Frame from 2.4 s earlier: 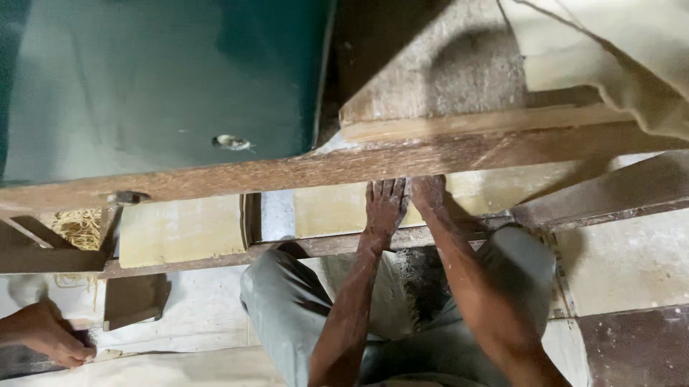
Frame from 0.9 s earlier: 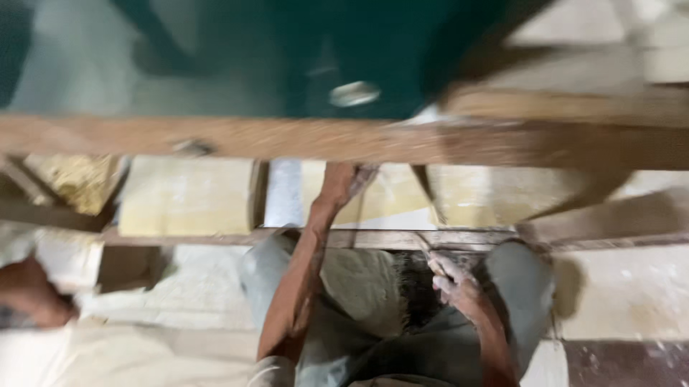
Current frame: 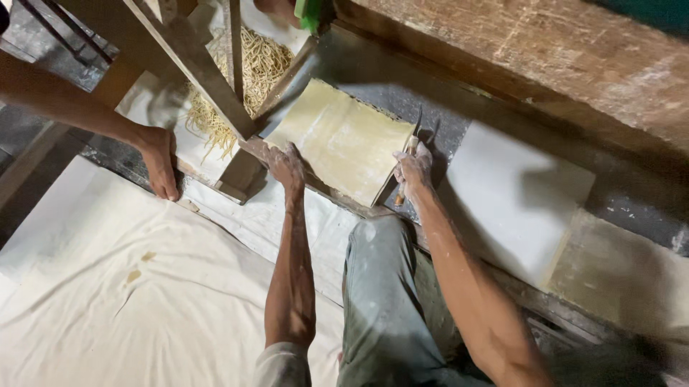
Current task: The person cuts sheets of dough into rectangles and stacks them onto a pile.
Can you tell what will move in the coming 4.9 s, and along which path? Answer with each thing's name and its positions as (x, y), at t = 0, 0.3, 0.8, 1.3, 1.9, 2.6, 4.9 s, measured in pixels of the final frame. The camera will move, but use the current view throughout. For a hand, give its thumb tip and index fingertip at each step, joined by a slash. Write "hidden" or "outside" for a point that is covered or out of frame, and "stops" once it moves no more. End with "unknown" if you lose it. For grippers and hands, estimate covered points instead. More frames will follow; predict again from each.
small knife with wooden handle: (410, 151) (451, 184) (558, 350) (631, 337) (618, 319) (611, 327) (523, 319)
long dough sheet: (622, 274) (622, 274) (657, 310) (642, 313) (562, 267) (580, 260) (648, 297)
dough rectangle: (342, 140) (345, 139) (322, 143) stops
left hand: (288, 140)/(274, 144) (306, 143)/(296, 147) (607, 275)/(585, 239) (587, 256)/(566, 259) (460, 188)/(455, 190) (451, 180)/(450, 175) (499, 198)/(524, 195)
right hand: (394, 151)/(403, 149) (435, 183)/(442, 172) (560, 333)/(557, 314) (634, 317)/(640, 311) (614, 299)/(614, 295) (618, 293)/(579, 292) (515, 349)/(519, 323)

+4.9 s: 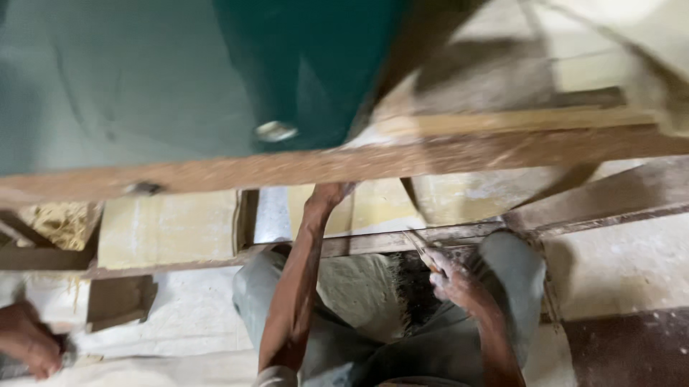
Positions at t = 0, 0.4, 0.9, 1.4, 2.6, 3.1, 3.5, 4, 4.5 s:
small knife with wooden handle: (426, 254) (336, 224) (248, 189) (353, 232) (433, 267) (433, 261) (424, 264) (446, 264) (499, 222)
long dough sheet: (490, 193) (490, 193) (490, 193) (490, 193) (490, 193) (490, 193) (490, 193) (505, 186) (473, 195)
dough rectangle: (355, 206) (274, 174) (168, 220) (173, 213) (171, 223) (164, 227) stops
left hand: (344, 173)/(357, 160) (216, 175)/(191, 166) (109, 254)/(108, 269) (177, 219)/(146, 215) (128, 166)/(132, 173) (255, 166)/(261, 160) (233, 172)/(207, 146) (438, 180)/(412, 177) (379, 174)/(370, 174)
right hand: (432, 282)/(427, 258) (325, 230)/(320, 214) (228, 199)/(238, 191) (337, 241)/(337, 235) (422, 279)/(421, 267) (424, 281)/(425, 270) (416, 277)/(416, 266) (429, 272)/(426, 258) (483, 213)/(485, 196)

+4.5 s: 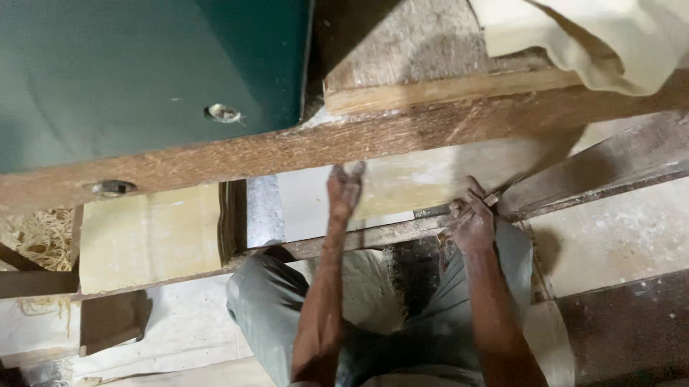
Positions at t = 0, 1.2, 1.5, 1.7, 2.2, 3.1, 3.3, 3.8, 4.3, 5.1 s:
small knife with wooden handle: (484, 201) (467, 205) (472, 198) (476, 200) (474, 196) (398, 168) (403, 170) (406, 207) (409, 241) (406, 244)
long dough sheet: (458, 177) (414, 185) (411, 183) (412, 175) (415, 173) (421, 185) (428, 187) (434, 192) (458, 173) (458, 173)
dough rectangle: hidden hidden hidden hidden hidden hidden hidden hidden (331, 207) (311, 198)
left hand: (363, 164)/(355, 166) (280, 188)/(292, 192) (285, 183)/(291, 195) (292, 178)/(294, 189) (282, 177)/(285, 190) (379, 188)/(376, 164) (393, 192)/(391, 167) (389, 177)/(386, 170) (394, 162)/(393, 160) (316, 170)/(318, 177)
right hand: (469, 193)/(470, 177) (443, 196)/(449, 187) (457, 183)/(458, 177) (461, 187)/(463, 179) (465, 190)/(458, 178) (385, 175)/(389, 154) (390, 168)/(393, 168) (380, 166)/(383, 148) (404, 258)/(407, 248) (412, 268)/(406, 245)

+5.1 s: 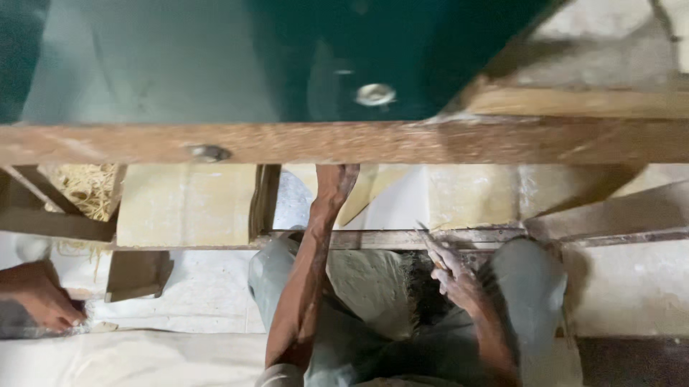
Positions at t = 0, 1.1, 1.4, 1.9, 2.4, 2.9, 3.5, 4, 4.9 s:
small knife with wooden handle: (434, 250) (383, 238) (453, 264) (443, 261) (438, 262) (453, 268) (492, 264) (481, 245) (497, 216)
long dough sheet: (506, 193) (506, 193) (506, 193) (506, 193) (506, 193) (506, 193) (528, 197) (456, 197) (444, 183)
dough rectangle: (350, 188) (184, 206) (187, 208) (182, 210) stops
left hand: (357, 161)/(357, 168) (131, 160)/(122, 160) (139, 156)/(133, 153) (337, 165)/(347, 181) (132, 153)/(127, 151) (395, 175)/(374, 149) (463, 182)/(444, 194) (329, 183)/(324, 183) (315, 178)/(323, 191)
right hand: (436, 276)/(433, 252) (374, 242)/(372, 223) (444, 281)/(442, 262) (437, 287)/(424, 275) (429, 285)/(424, 268) (436, 275)/(440, 261) (496, 248)/(490, 224) (473, 232)/(471, 220) (498, 193)/(504, 190)

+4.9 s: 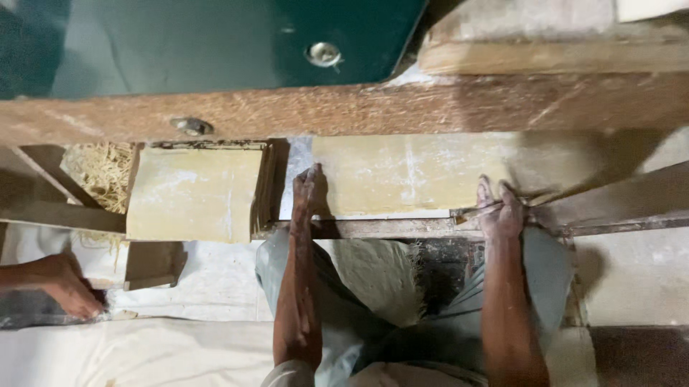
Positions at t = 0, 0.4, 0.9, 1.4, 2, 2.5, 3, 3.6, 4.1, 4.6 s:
small knife with wooden handle: (501, 204) (500, 217) (449, 169) (445, 199) (441, 233) (442, 239) (430, 248) (267, 181) (294, 176) (476, 257)
long dough sheet: (447, 172) (447, 171) (438, 181) (469, 195) (501, 183) (501, 183) (501, 183) (501, 183) (501, 183) (511, 186)
dough rectangle: hidden hidden hidden hidden (363, 189) (354, 193) (364, 187) (158, 214) (168, 208) (186, 208)
left hand: (320, 169)/(328, 182) (320, 159)/(322, 169) (331, 177)/(321, 162) (431, 199)/(427, 173) (427, 202)/(423, 176) (422, 150)/(419, 135) (372, 167)/(372, 146) (126, 233)/(127, 242) (147, 223)/(121, 246) (454, 191)/(428, 158)
right hand: (501, 181)/(508, 179) (502, 195)/(510, 195) (439, 178)/(438, 168) (429, 172)/(435, 172) (434, 255)/(441, 251) (438, 255)/(441, 251) (431, 265)/(429, 245) (250, 192)/(262, 181) (283, 186)/(291, 181) (459, 247)/(459, 239)

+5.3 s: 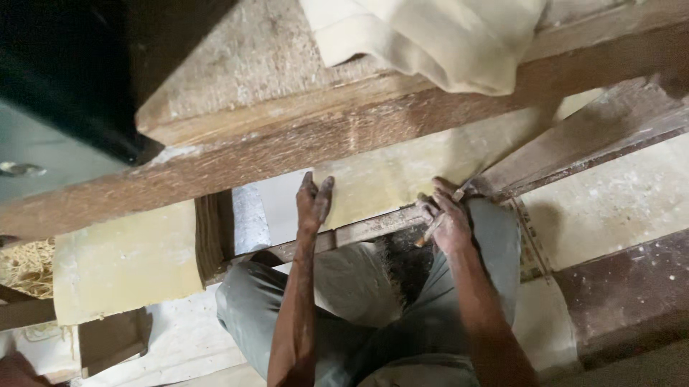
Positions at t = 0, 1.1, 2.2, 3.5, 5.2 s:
small knife with wooden handle: (450, 204) (423, 196) (447, 181) (379, 159) (384, 234)
long dough sheet: (431, 170) (362, 196) (381, 170) (393, 179) (439, 149)
left hand: (332, 180)/(322, 179) (268, 194)/(267, 202) (267, 182)/(273, 192) (263, 197)/(249, 189) (339, 150)/(338, 131)
right hand: (433, 197)/(434, 187) (412, 187)/(407, 182) (432, 168)/(435, 164) (367, 161)/(371, 159) (395, 259)/(389, 237)

